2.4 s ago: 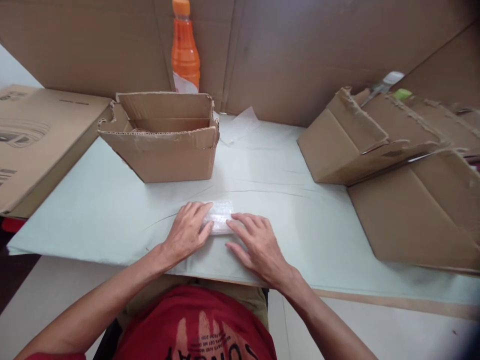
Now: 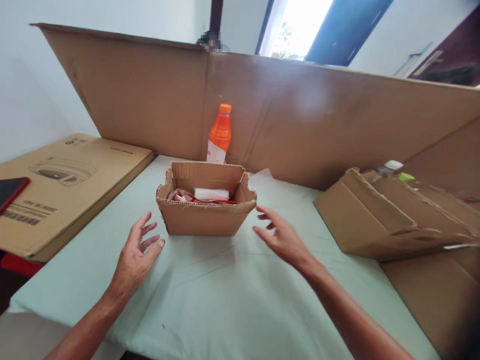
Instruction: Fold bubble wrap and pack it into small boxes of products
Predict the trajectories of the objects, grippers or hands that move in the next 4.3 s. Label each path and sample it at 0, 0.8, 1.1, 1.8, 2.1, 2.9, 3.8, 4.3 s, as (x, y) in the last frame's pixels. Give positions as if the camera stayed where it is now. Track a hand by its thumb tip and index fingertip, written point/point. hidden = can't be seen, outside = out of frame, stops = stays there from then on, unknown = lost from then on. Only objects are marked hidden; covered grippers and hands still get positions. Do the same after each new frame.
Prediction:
small cardboard box of red and white snack packets: (205, 202) (301, 286) (315, 283) outside outside stops
folded bubble wrap piece: (211, 195) (211, 195) (211, 195) (211, 195) (211, 195) outside (287, 305) (293, 275)
left hand: (165, 235)/(151, 211) (239, 269)/(222, 239) (275, 299)/(254, 261) outside/(390, 320) outside/(391, 334) outside outside/(359, 334) outside/(402, 312)
right hand: (259, 225)/(256, 208) outside/(380, 328) outside/(407, 339) outside outside outside outside outside

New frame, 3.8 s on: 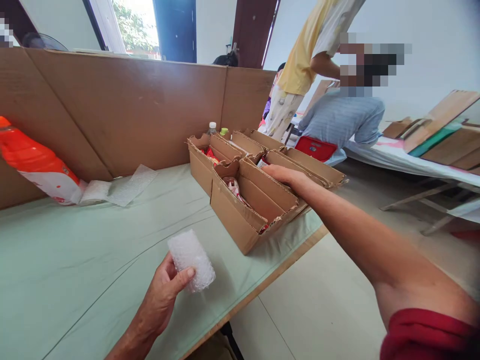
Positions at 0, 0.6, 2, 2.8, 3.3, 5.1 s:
folded bubble wrap piece: (191, 260) (180, 239) (162, 250) (122, 186) stops
folded bubble wrap piece: hidden (261, 151) (159, 239) (125, 182) stops
left hand: (193, 264)/(194, 250) (191, 254)/(186, 223) (172, 237)/(166, 227) unknown
right hand: (257, 176)/(258, 177) (264, 152)/(263, 151) (269, 158)/(270, 155) (276, 154)/(278, 154) unknown

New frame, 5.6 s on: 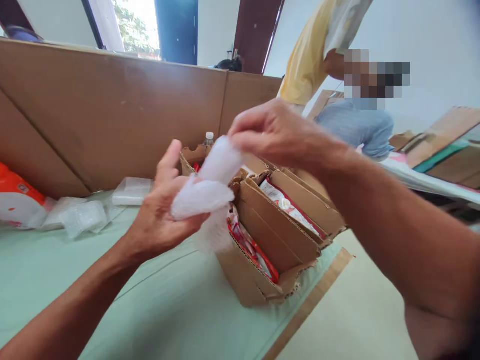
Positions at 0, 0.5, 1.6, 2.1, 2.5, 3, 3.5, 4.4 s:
small cardboard box of red and white snack packets: (264, 248) (264, 248) (264, 248) (264, 248) (264, 248) (264, 248) (233, 255) outside
loose bubble wrap sheet: (203, 205) (176, 221) (38, 245) (84, 211) (93, 208) (82, 209) stops
folded bubble wrap piece: (221, 163) (158, 196) (2, 226) hidden hidden hidden hidden hidden
folded bubble wrap piece: (241, 163) (243, 161) hidden (92, 191) hidden hidden hidden hidden
left hand: (209, 212)/(203, 189) (160, 207)/(157, 190) (4, 234)/outside (79, 215)/(69, 198) (85, 216)/(84, 204) (61, 270)/(69, 248) outside outside
right hand: (242, 137)/(242, 147) (245, 157)/(243, 158) unknown

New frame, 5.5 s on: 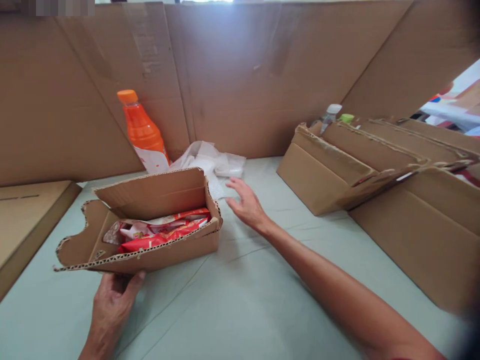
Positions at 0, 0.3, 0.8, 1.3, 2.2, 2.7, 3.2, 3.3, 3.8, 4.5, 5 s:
small cardboard box of red and white snack packets: (146, 228) (152, 227) (151, 228) (139, 260) stops
long bubble wrap strip: hidden (218, 167) (285, 201) outside (249, 334) (251, 342) (237, 302) (237, 299) (242, 326) (260, 353) outside
left hand: (142, 269)/(131, 269) (142, 267)/(132, 265) (123, 284)/(99, 256) outside/(269, 320) outside outside (220, 358)/(221, 349) outside/(217, 334) outside/(226, 343) outside/(247, 354) outside/(239, 341)
right hand: (228, 198)/(222, 185) (227, 167)/(220, 157) (325, 197)/(315, 168) outside/(386, 280) outside unknown

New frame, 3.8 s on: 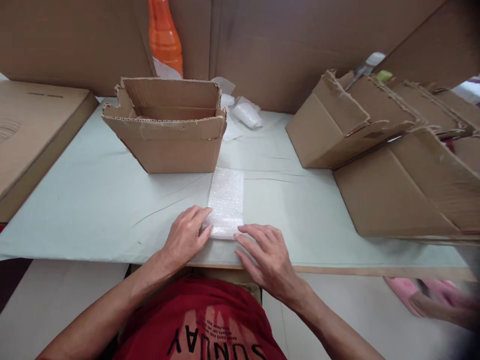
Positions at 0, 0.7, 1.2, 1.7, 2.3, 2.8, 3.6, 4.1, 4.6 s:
small cardboard box of red and white snack packets: (168, 126) (168, 126) (168, 126) (168, 126) (177, 128) (168, 183) (173, 179) (195, 160) (182, 168)
long bubble wrap strip: (226, 204) (234, 218) (234, 225) (226, 230) (256, 217) (201, 144) (173, 167) stops
left hand: (208, 225)/(213, 213) (218, 230)/(225, 219) (218, 225)/(222, 213) (217, 233)/(211, 203) (147, 128)/(155, 96) (127, 222)/(131, 205) (111, 217)/(63, 180) (162, 187)/(150, 168) (149, 226)/(106, 190)
right hand: (241, 242)/(234, 232) (237, 252)/(233, 239) (241, 244)/(238, 230) (234, 241)/(232, 221) (260, 224)/(258, 217) (216, 150)/(218, 142) (269, 169)/(267, 159) (230, 181)/(231, 172) (214, 174)/(219, 156)

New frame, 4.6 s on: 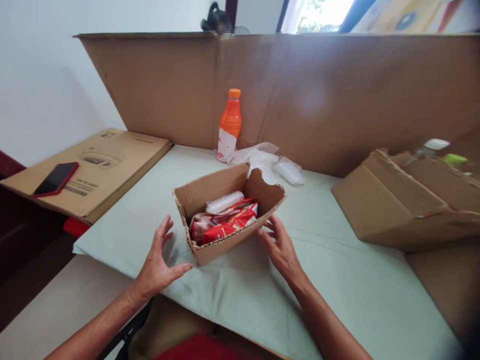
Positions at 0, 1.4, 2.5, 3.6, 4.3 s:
small cardboard box of red and white snack packets: (227, 213) hidden (141, 127) stops
right hand: (257, 227)/(262, 210) (187, 199)/(183, 187) (187, 196)/(185, 188) stops

